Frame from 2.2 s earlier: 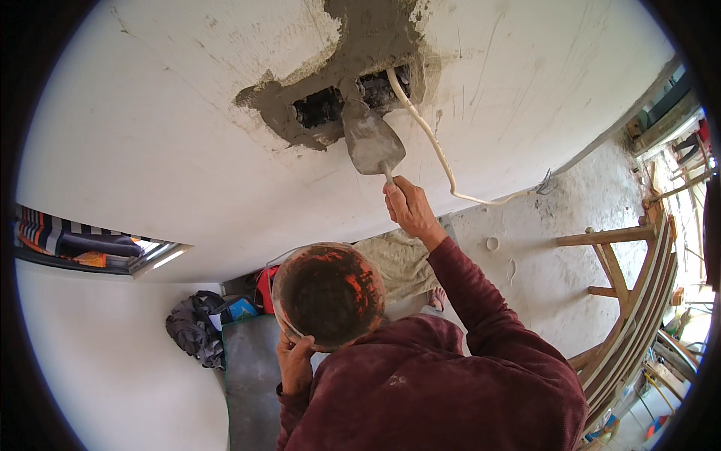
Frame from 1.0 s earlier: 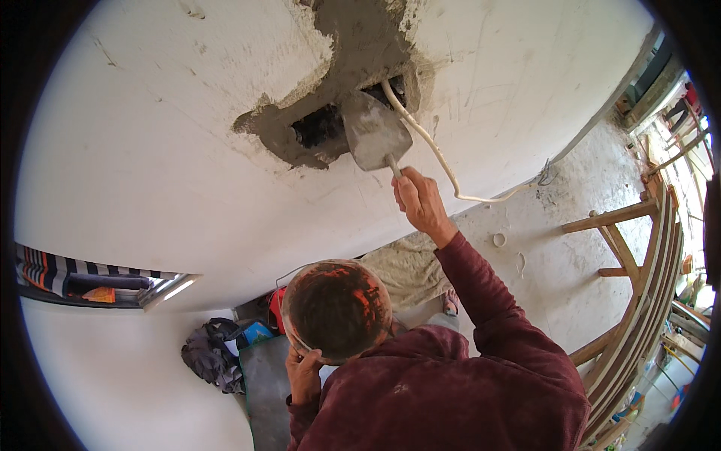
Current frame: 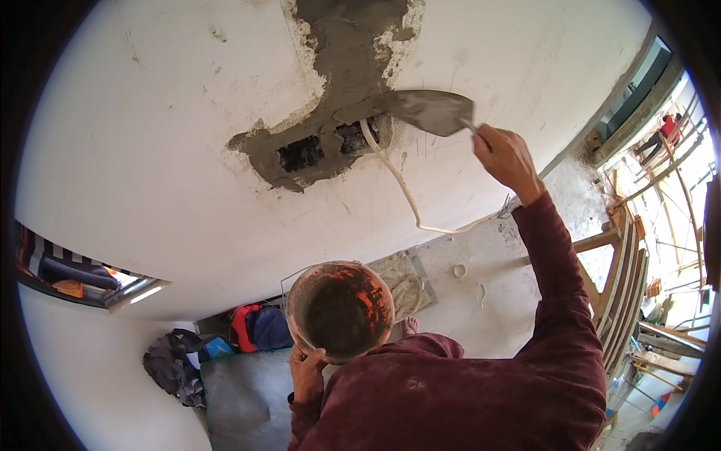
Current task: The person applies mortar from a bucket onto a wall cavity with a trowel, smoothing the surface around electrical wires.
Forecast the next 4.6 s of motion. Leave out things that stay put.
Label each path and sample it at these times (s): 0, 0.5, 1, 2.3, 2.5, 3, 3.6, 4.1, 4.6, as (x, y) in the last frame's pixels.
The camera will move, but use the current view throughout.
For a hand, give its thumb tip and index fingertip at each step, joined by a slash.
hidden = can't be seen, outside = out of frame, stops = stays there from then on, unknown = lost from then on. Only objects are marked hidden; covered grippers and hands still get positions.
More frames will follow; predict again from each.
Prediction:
metal masonry trowel: (434, 112) (400, 122) (423, 113) (444, 70) (437, 105) (450, 101) (440, 65) (486, 41) (392, 299)
orange mortar bucket: (339, 311) (367, 307) (372, 315) (370, 309) (370, 309) (379, 307) (393, 302) (391, 305) (371, 317)
left hand: (321, 352)/(315, 339) (343, 345)/(338, 336) (356, 354)/(348, 347) (356, 348)/(348, 344) (358, 347)/(353, 350) (370, 346)/(364, 346) (379, 342)/(372, 331) (379, 344)/(365, 327) (357, 360)/(353, 353)
right hand: (477, 138)/(486, 143) (434, 155)/(445, 158) (462, 143)/(473, 147) (485, 112)/(500, 113) (485, 123)/(500, 122) (499, 124)/(511, 130) (478, 106)/(490, 112) (512, 102)/(522, 103) (445, 287)/(435, 279)

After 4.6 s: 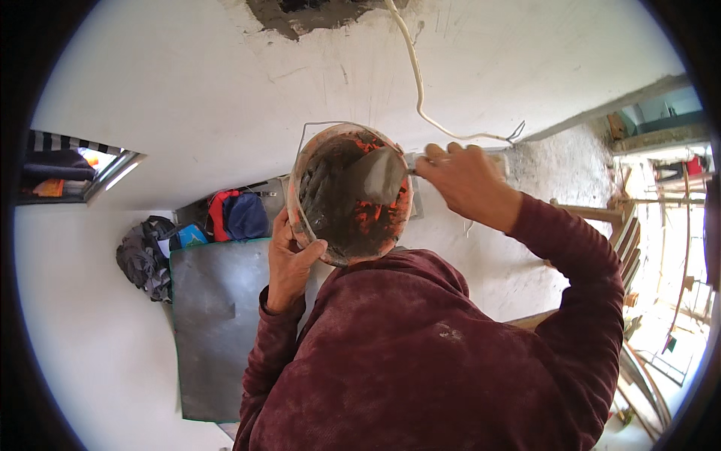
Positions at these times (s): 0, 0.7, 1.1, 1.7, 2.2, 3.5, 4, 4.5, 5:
metal masonry trowel: (377, 177) (310, 227) (328, 220) (479, 59) (454, 24) outside (465, 17) (460, 17) (462, 24)
orange mortar bucket: (349, 194) (322, 203) (323, 200) (368, 178) (393, 184) (407, 183) (407, 182) (401, 188) (384, 197)
left hand: (323, 243)/(320, 233) (291, 245)/(288, 233) (289, 241)/(286, 219) (340, 225)/(331, 214) (379, 233)/(364, 221) (397, 231)/(384, 217) (395, 231)/(390, 228) (391, 234)/(384, 226) (366, 243)/(358, 243)
right hand: (440, 178)/(432, 165) (356, 218)/(357, 205) (374, 232)/(369, 216) (520, 113)/(525, 102) (500, 68)/(505, 67) (517, 38)/(526, 45) (520, 54)/(520, 47) (514, 51)/(520, 52) (516, 85)/(503, 92)

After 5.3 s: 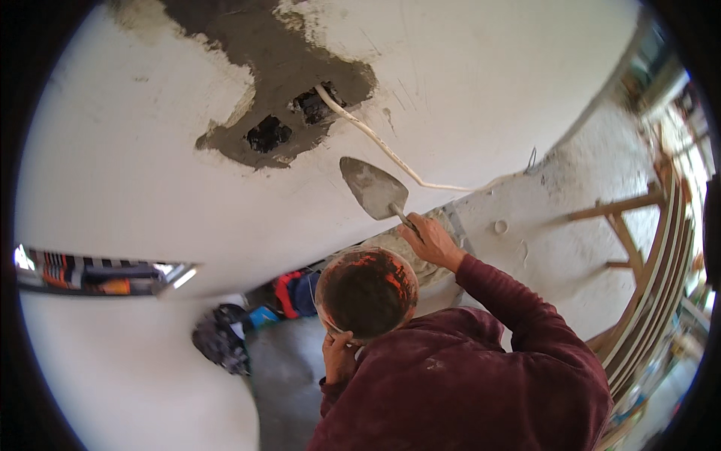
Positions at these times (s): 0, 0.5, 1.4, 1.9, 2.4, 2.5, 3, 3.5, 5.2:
metal masonry trowel: (376, 189) (367, 138) (378, 127) (348, 142) (359, 149) (348, 146) (350, 165) (281, 195) (319, 151)
orange mortar bucket: (366, 294) (313, 321) (304, 318) (300, 315) (302, 308) (301, 308) (299, 305) (300, 304) (296, 312)
left hand: (350, 334)/(344, 334) (289, 350)/(287, 346) (278, 348)/(277, 340) (275, 345)/(275, 335) (274, 336)/(272, 331) (273, 336)/(272, 332) (272, 333)/(271, 328) (274, 334)/(273, 328) (273, 339)/(272, 335)
right hand: (400, 228)/(409, 227) (362, 183)/(362, 195) (377, 172)/(373, 184) (347, 180)/(343, 193) (357, 191)/(350, 205) (349, 187)/(342, 200) (347, 209)/(348, 220) (306, 223)/(313, 226) (319, 202)/(324, 205)

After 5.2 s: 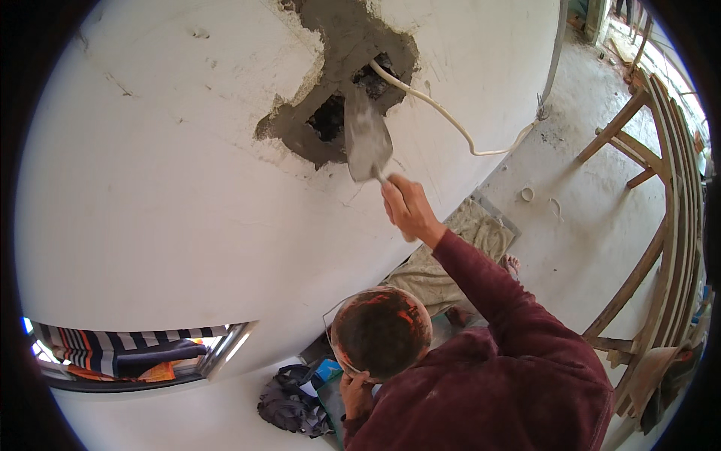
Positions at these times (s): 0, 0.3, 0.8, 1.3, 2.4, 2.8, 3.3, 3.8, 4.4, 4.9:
metal masonry trowel: (367, 142) (327, 184) (344, 150) (379, 142) (427, 40) (464, 26) (428, 59) (466, 34) (429, 20) (424, 29)
orange mortar bucket: (381, 334) (379, 326) (383, 317) (394, 314) (450, 276) (463, 264) (464, 259) (454, 263) (467, 253) (477, 243)
left hand: (364, 373)/(362, 369) (363, 367)/(360, 363) (364, 357)/(360, 358) (378, 355)/(375, 354) (447, 320)/(443, 321) (467, 310)/(463, 311) (457, 303)/(451, 308) (445, 307)/(441, 309) (463, 296)/(456, 302) (479, 287)/(471, 291)
right hand: (384, 192)/(388, 196) (361, 208)/(370, 213) (371, 185)/(375, 197) (405, 182)/(410, 188) (473, 57)/(484, 48) (517, 67)/(519, 63) (498, 89)/(486, 64) (543, 63)/(523, 35) (489, 32)/(492, 24) (483, 28)/(481, 22)

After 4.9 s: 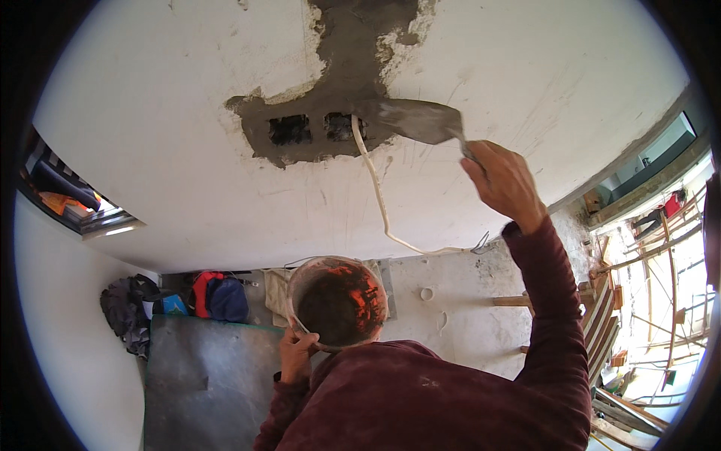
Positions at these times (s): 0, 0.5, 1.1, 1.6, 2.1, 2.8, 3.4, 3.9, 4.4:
metal masonry trowel: (425, 122) (397, 244) (329, 311) (290, 334) (360, 284) (420, 122) (444, 111) (417, 79) (417, 91)
orange mortar bucket: (337, 303) (325, 289) (309, 305) (294, 314) (306, 293) (350, 294) (359, 294) stops
left hand: (313, 336)/(305, 333) (298, 320)/(293, 306) (270, 336)/(273, 326) (255, 342)/(260, 326) (271, 331)/(271, 306) (328, 338)/(320, 325) (337, 337)/(329, 324) stops
right hand: (471, 158)/(477, 152) (451, 261)/(454, 248) (369, 310)/(363, 294) (338, 342)/(336, 327) (407, 317)/(408, 292) (461, 170)/(474, 167) (481, 161)/(491, 155) (473, 119)/(485, 116) (471, 125)/(477, 120)

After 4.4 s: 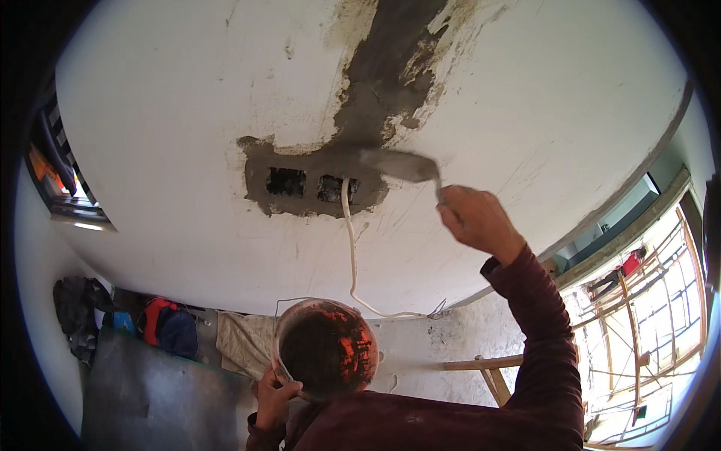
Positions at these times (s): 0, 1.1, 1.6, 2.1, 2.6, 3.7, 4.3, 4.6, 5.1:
metal masonry trowel: (406, 167) (449, 134) (407, 135) (384, 208) (401, 193) (326, 166) (378, 167) (388, 220) (299, 187)
orange mortar bucket: (324, 350) (322, 351) (324, 350) (319, 350) (318, 349) (321, 357) (317, 357) (293, 362) (228, 365)
left hand: (298, 384)/(291, 368) (295, 384)/(291, 374) (298, 385)/(292, 367) (296, 384)/(290, 369) (297, 385)/(292, 387) (298, 393)/(294, 384) (293, 393)/(289, 383) (271, 395)/(264, 389) (200, 389)/(192, 384)
right hand: (447, 203)/(453, 198) (463, 202)/(472, 201) (463, 188)/(459, 200) (434, 236)/(442, 245) (432, 232)/(439, 227) (379, 197)/(388, 193) (429, 204)/(431, 199) (414, 272)/(414, 266) (312, 242)/(318, 241)

